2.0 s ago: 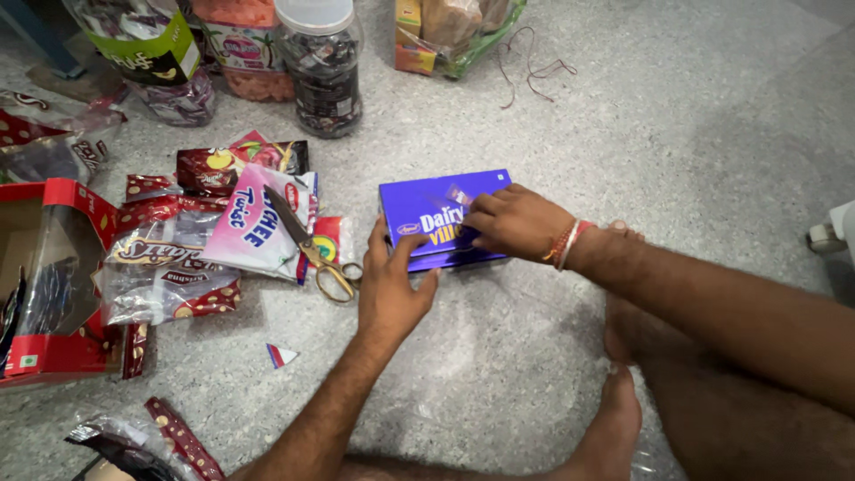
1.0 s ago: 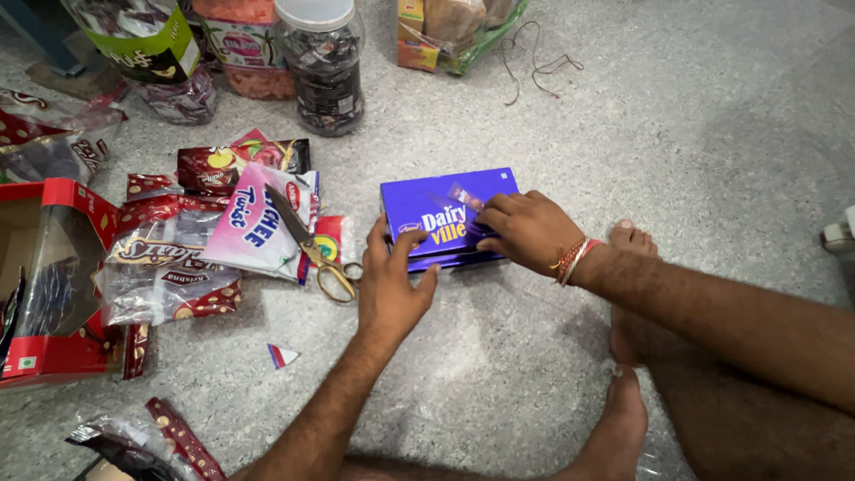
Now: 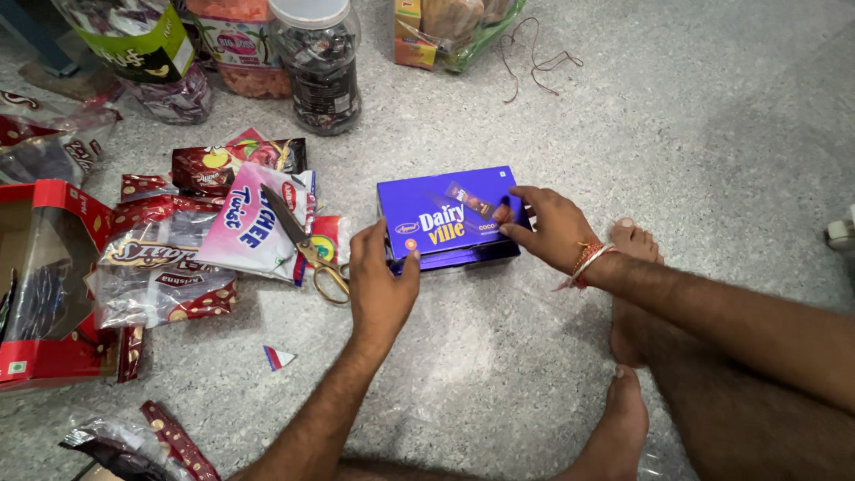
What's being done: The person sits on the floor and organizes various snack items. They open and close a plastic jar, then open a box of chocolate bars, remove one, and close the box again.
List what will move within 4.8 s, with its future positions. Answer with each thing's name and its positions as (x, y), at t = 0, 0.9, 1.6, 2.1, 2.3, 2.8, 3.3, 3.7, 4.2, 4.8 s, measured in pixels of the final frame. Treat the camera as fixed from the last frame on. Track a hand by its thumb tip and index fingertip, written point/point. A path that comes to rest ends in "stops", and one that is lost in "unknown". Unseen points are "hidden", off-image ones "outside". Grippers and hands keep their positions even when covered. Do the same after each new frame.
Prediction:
purple Dairy Ville chocolate box: (448, 215) (455, 220) stops
left hand: (412, 253)/(381, 219) (403, 251)/(390, 220) (408, 257)/(391, 221) (422, 261)/(390, 217) (421, 258)/(390, 217) (415, 261)/(387, 218) (411, 267)/(394, 234) (410, 266)/(397, 230) (409, 261)/(393, 228) (401, 247)/(388, 229)
right hand: (505, 230)/(512, 189) (485, 251)/(471, 209) (480, 256)/(450, 207) (474, 256)/(454, 206) (475, 255)/(454, 207) (467, 257)/(448, 201) (475, 263)/(423, 191) (476, 267)/(419, 189) (475, 261)/(418, 189) (436, 253)/(395, 205)

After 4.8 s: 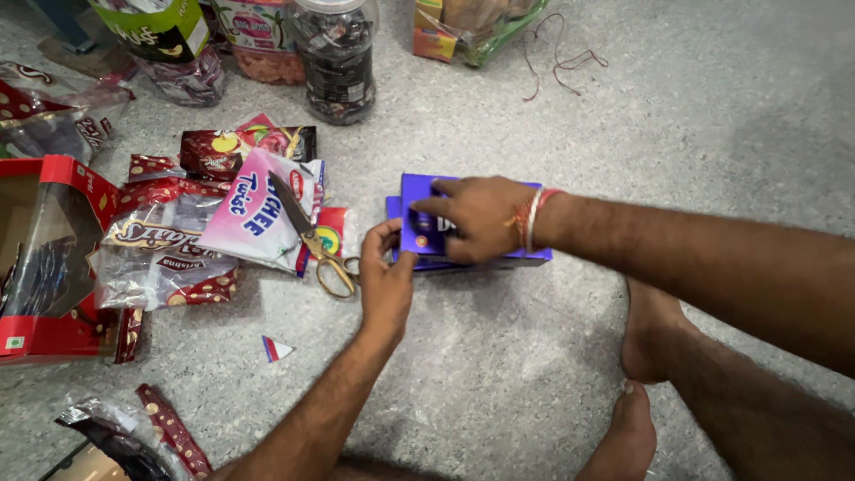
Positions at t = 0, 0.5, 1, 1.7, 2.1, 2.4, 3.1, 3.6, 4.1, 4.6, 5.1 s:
purple Dairy Ville chocolate box: (474, 219) (474, 220) (473, 220) (471, 225) (471, 223) (462, 221) (452, 219) (444, 224) (439, 229) (465, 246) (483, 268)
left hand: (413, 244)/(401, 225) (414, 247)/(403, 223) (416, 241)/(401, 223) (429, 246)/(398, 221) (442, 255)/(391, 217) (436, 249)/(375, 219) (400, 232)/(374, 227) (417, 243)/(420, 245) (418, 255)/(412, 245) (441, 275)/(430, 253) (459, 294)/(449, 263)
right hand: (450, 253)/(410, 201) (444, 259)/(427, 233) (520, 252)/(520, 222) (546, 236)/(545, 239) (536, 235)/(545, 248) (532, 226)/(535, 248) (528, 220)/(525, 224) (513, 230)/(541, 217) (469, 286)/(473, 227) (461, 279)/(468, 214) (474, 310)/(475, 198)

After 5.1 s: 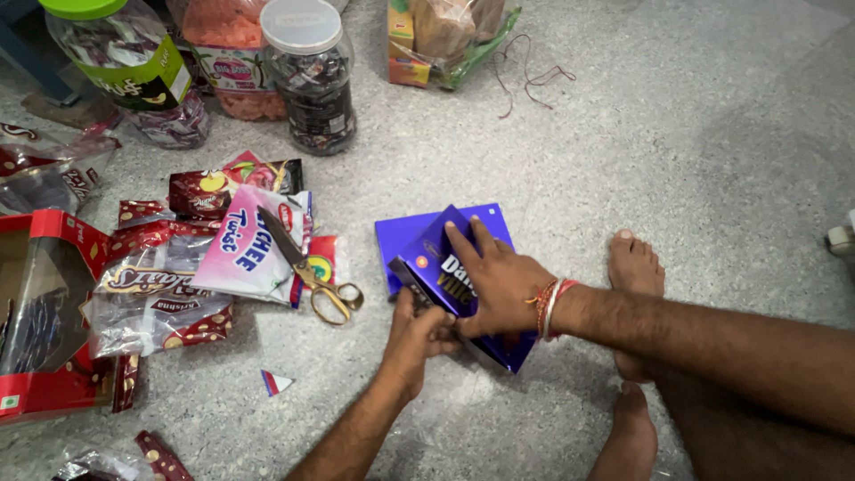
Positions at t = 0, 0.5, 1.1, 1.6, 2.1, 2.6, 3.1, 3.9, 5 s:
purple Dairy Ville chocolate box: (468, 286) (468, 286) (469, 289) (467, 285) (463, 282) (462, 284) (461, 281) (464, 285) (448, 275)
left hand: (447, 314)/(436, 283) (446, 305)/(439, 284) (442, 305)/(438, 279) (441, 305)/(436, 281) (435, 298)/(434, 280) (432, 301)/(432, 286) (432, 297)/(434, 281) (432, 288)/(429, 277) (423, 285)/(410, 278)
right hand: (462, 328)/(454, 219) (464, 313)/(446, 234) (476, 302)/(455, 238) (460, 309)/(453, 242) (455, 295)/(450, 253) (454, 315)/(465, 235) (446, 313)/(434, 235) (465, 287)/(436, 249) (462, 327)/(432, 247)

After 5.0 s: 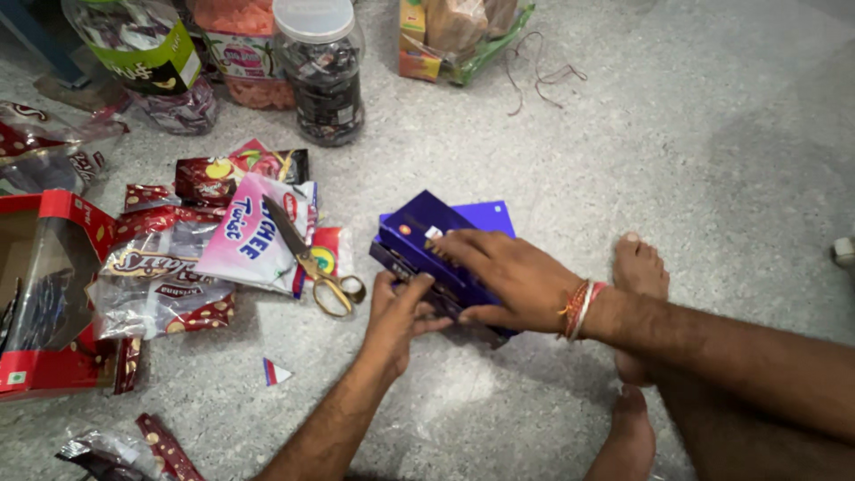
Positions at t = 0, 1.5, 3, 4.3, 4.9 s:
purple Dairy Ville chocolate box: (452, 267) (471, 252) (458, 238) (461, 238) (454, 237)
left hand: (426, 276)/(413, 269) (441, 276)/(457, 302) (419, 251)/(392, 189) (424, 256)/(396, 189) (419, 257)/(388, 196)
right hand: (464, 319)/(438, 238) (486, 266)/(473, 233) (496, 274)/(484, 223) (491, 278)/(487, 208) (528, 221)/(517, 152)

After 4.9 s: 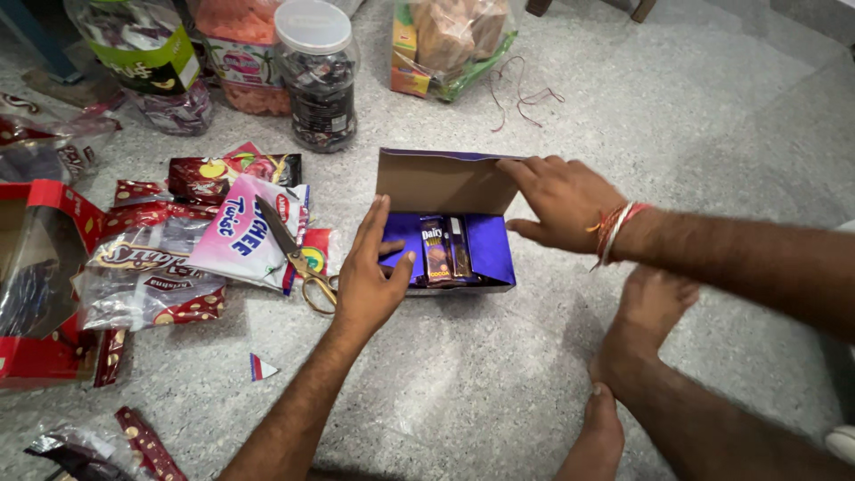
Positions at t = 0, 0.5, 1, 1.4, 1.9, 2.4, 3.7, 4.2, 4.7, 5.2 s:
left hand: (410, 257)/(382, 196) (405, 258)/(389, 213) (401, 248)/(390, 209) (404, 252)/(395, 214) (409, 254)/(399, 218) (406, 254)/(393, 217) (404, 253)/(375, 195) stops
right hand: (514, 225)/(505, 160) (516, 196)/(505, 156) (519, 208)/(503, 166) (517, 204)/(501, 158) (489, 207)/(480, 156) (481, 228)/(471, 173) (487, 253)/(464, 216) (462, 293)/(438, 239) (487, 236)/(483, 175) (511, 231)/(522, 164)

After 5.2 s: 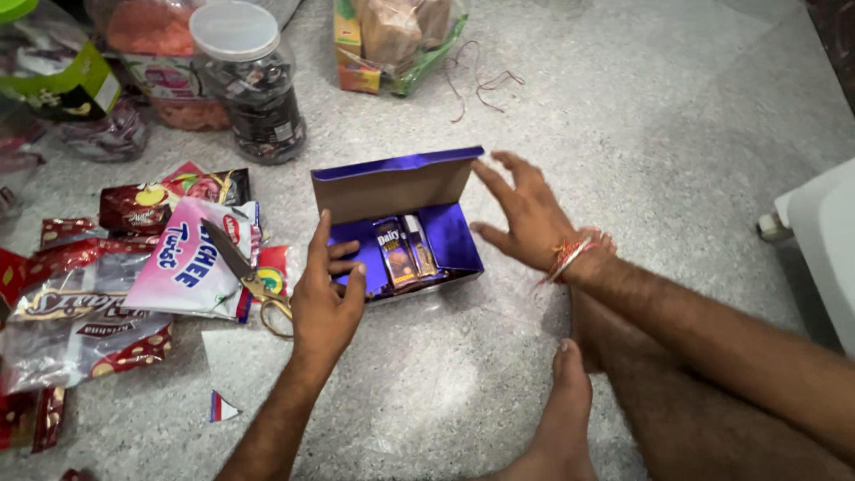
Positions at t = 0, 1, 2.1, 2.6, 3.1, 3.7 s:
left hand: (359, 267)/(321, 212) (379, 280)/(378, 262) (393, 286)/(392, 270) stops
right hand: (473, 230)/(476, 160) (443, 239)/(458, 160) (429, 252)/(457, 175) (460, 236)/(447, 189) stops

